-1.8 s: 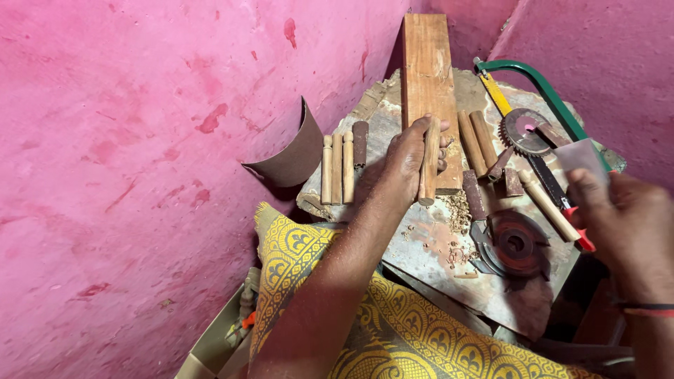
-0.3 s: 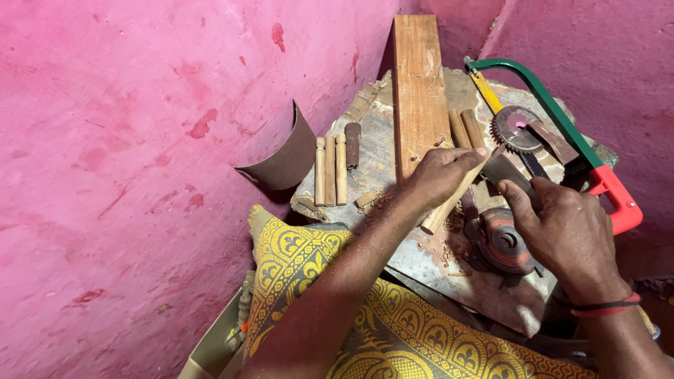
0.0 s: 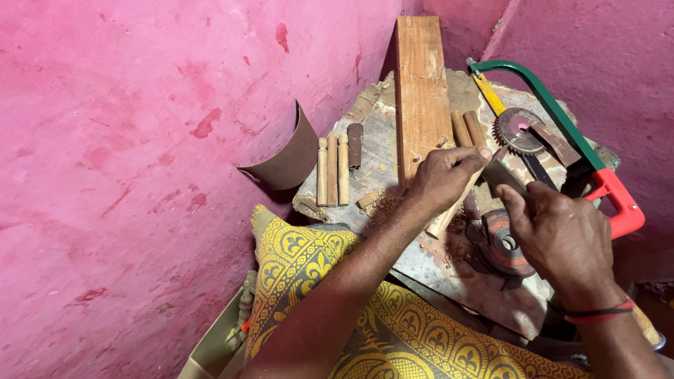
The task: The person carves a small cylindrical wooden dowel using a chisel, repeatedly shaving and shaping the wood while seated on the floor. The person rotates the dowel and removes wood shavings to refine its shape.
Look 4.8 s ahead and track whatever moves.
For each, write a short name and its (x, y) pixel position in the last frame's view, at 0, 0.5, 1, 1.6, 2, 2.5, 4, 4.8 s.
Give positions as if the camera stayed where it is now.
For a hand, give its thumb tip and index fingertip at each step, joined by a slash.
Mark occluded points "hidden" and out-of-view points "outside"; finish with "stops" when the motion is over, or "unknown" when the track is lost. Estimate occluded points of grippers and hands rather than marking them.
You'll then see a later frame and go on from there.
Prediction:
light wooden dowel: (458, 196) (433, 172) (463, 193) (445, 185) (441, 171) (472, 194) (441, 140) (512, 173)
wide chisel with wooden handle: (518, 189) (473, 214) (526, 184) (478, 201) (563, 173) (514, 215) (485, 161) (574, 178)
left hand: (489, 154)/(485, 150) (445, 127)/(446, 126) (486, 145)/(484, 150) (463, 134)/(460, 135) (444, 119)/(457, 129) (516, 156)/(502, 167) (458, 94)/(450, 110) (500, 121)/(524, 141)
right hand: (499, 193)/(526, 211) (459, 217)/(485, 230) (510, 189)/(535, 213) (467, 211)/(491, 219) (548, 167)/(544, 197) (511, 186)/(498, 209) unknown

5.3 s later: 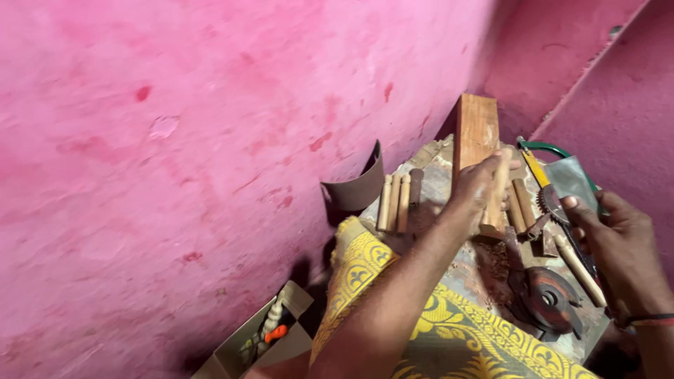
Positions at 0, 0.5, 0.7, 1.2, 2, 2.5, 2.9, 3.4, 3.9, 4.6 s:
light wooden dowel: (497, 192) (475, 191) (476, 192) (481, 186) (487, 196) (474, 183) (477, 187) (486, 205) (451, 174) (487, 205)
wide chisel with wooden handle: (581, 198) (573, 199) (567, 204) (575, 190) (554, 205) (520, 214) (559, 209) (542, 211) (544, 177) (616, 239)
left hand: (500, 152)/(516, 160) (478, 155)/(499, 172) (482, 154)/(500, 172) (488, 149)/(502, 167) (505, 158)/(508, 174) (486, 145)/(480, 157) (493, 150)/(490, 163) (530, 177)/(515, 187) (469, 137)/(464, 148) (513, 166)/(512, 180)
right hand: (573, 203)/(570, 204) (554, 205)/(573, 212) (551, 205)/(569, 213) (557, 197)/(572, 206) (529, 206)/(562, 228) (500, 220)/(540, 241) (534, 213)/(566, 234) (528, 206)/(522, 225) (525, 218)/(519, 239) (561, 200)/(547, 193)

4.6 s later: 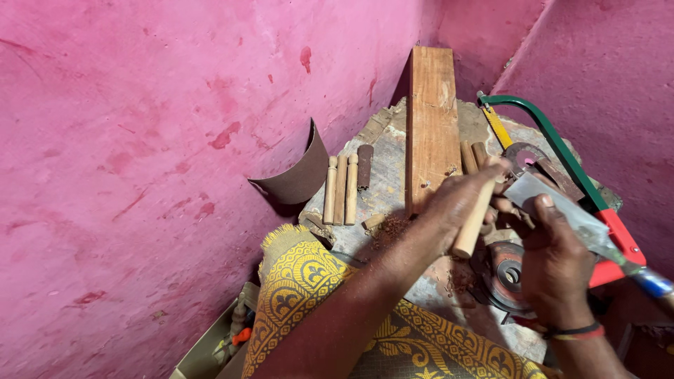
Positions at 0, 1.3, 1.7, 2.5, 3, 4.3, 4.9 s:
light wooden dowel: (477, 210) (461, 205) (468, 210) (455, 199) (465, 210) (455, 199) (465, 209)
wide chisel with wooden handle: (602, 242) (567, 264) (596, 250) (551, 271) (588, 247) (550, 279) (585, 252)
left hand: (501, 170)/(501, 184) (477, 166)/(481, 185) (490, 175)/(495, 191) (473, 164)/(476, 177) (487, 174)/(489, 190) (476, 161)/(482, 170) (487, 171)/(492, 180)
right hand: (549, 204)/(535, 197) (486, 227)/(483, 208) (507, 222)/(505, 207) (470, 238)/(465, 221) (509, 214)/(512, 204) (469, 240)/(467, 222) (505, 217)/(505, 201)

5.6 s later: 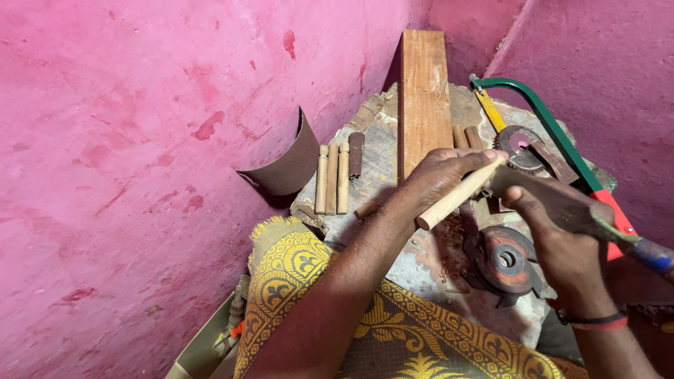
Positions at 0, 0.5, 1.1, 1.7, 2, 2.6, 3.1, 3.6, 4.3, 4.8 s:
light wooden dowel: (461, 192) (450, 180) (465, 195) (455, 187) (462, 193) (455, 186) (464, 192) (459, 186) (452, 183) (461, 194)
wide chisel with wooden handle: (602, 226) (547, 259) (604, 227) (565, 241) (603, 228) (560, 247) (578, 238) (577, 242) (546, 257) (602, 233)
left hand: (489, 156)/(498, 163) (473, 140)/(479, 147) (496, 156)/(504, 158) (481, 144)/(492, 146) (493, 156)/(505, 159) (482, 142)/(487, 149) (494, 149)/(496, 166) (488, 149)/(491, 156) (480, 141)/(492, 137) (499, 157)/(510, 155)
right hand: (511, 193)/(510, 183) (465, 218)/(462, 198) (516, 190)/(517, 179) (476, 213)/(475, 198) (514, 189)/(515, 179) (470, 218)/(468, 203) (499, 199)/(497, 181) (484, 214)/(481, 200) (466, 217)/(466, 198) (515, 192)/(514, 181)

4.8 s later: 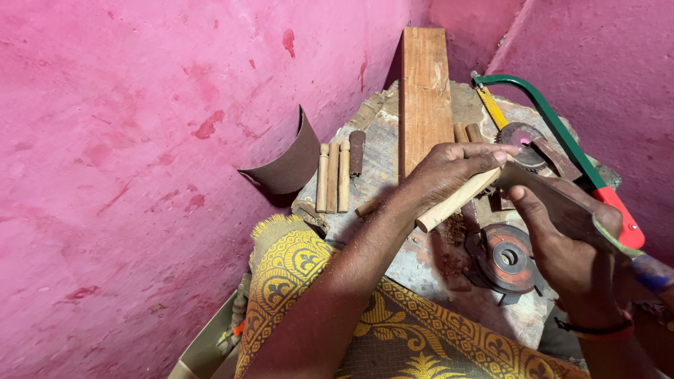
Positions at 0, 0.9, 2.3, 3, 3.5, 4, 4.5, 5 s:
wide chisel with wooden handle: (605, 234) (566, 260) (607, 225) (633, 212) (601, 218) (612, 216) (586, 235) (634, 217)
left hand: (500, 157)/(511, 155) (488, 149)/(499, 144) (507, 167)/(500, 172) (478, 151)/(487, 169) (480, 163)/(490, 174) (498, 160)/(507, 178) (496, 160)/(501, 168) (498, 164)/(500, 184)
right hand: (516, 193)/(515, 182) (471, 222)/(471, 204) (511, 209)/(532, 180) (558, 185)/(562, 181) (516, 200)/(508, 190) (522, 198)/(516, 191) (494, 225)/(490, 213) (544, 186)/(541, 183)

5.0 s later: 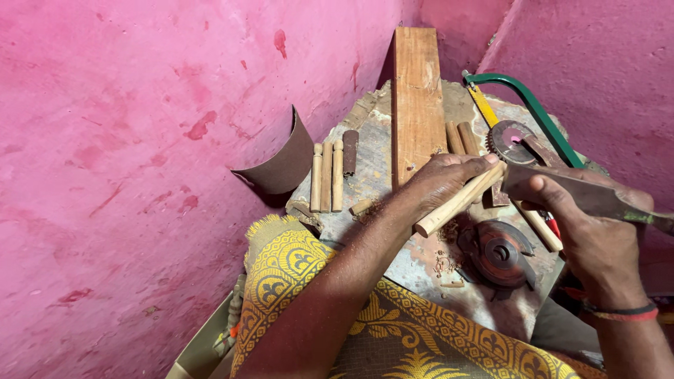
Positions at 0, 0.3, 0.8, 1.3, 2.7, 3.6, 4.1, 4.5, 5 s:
wide chisel with wooden handle: (623, 211) (569, 232) (622, 213) (590, 217) (573, 226) (574, 228) (618, 217) (581, 221) (601, 218)
left hand: (489, 160)/(492, 179) (488, 158)/(493, 166) (488, 158)/(491, 178) (490, 164)/(501, 167) (484, 156)/(495, 161) (487, 160)/(496, 164) (483, 162)/(492, 168) (479, 163)/(490, 169) (481, 161)/(488, 172)
right hand: (534, 181)/(532, 179) (484, 224)/(479, 212) (531, 182)/(529, 178) (500, 203)/(495, 196) (485, 224)/(479, 216) (485, 223)/(478, 216) (524, 198)/(522, 194) (489, 215)/(485, 207) (505, 204)/(503, 198)

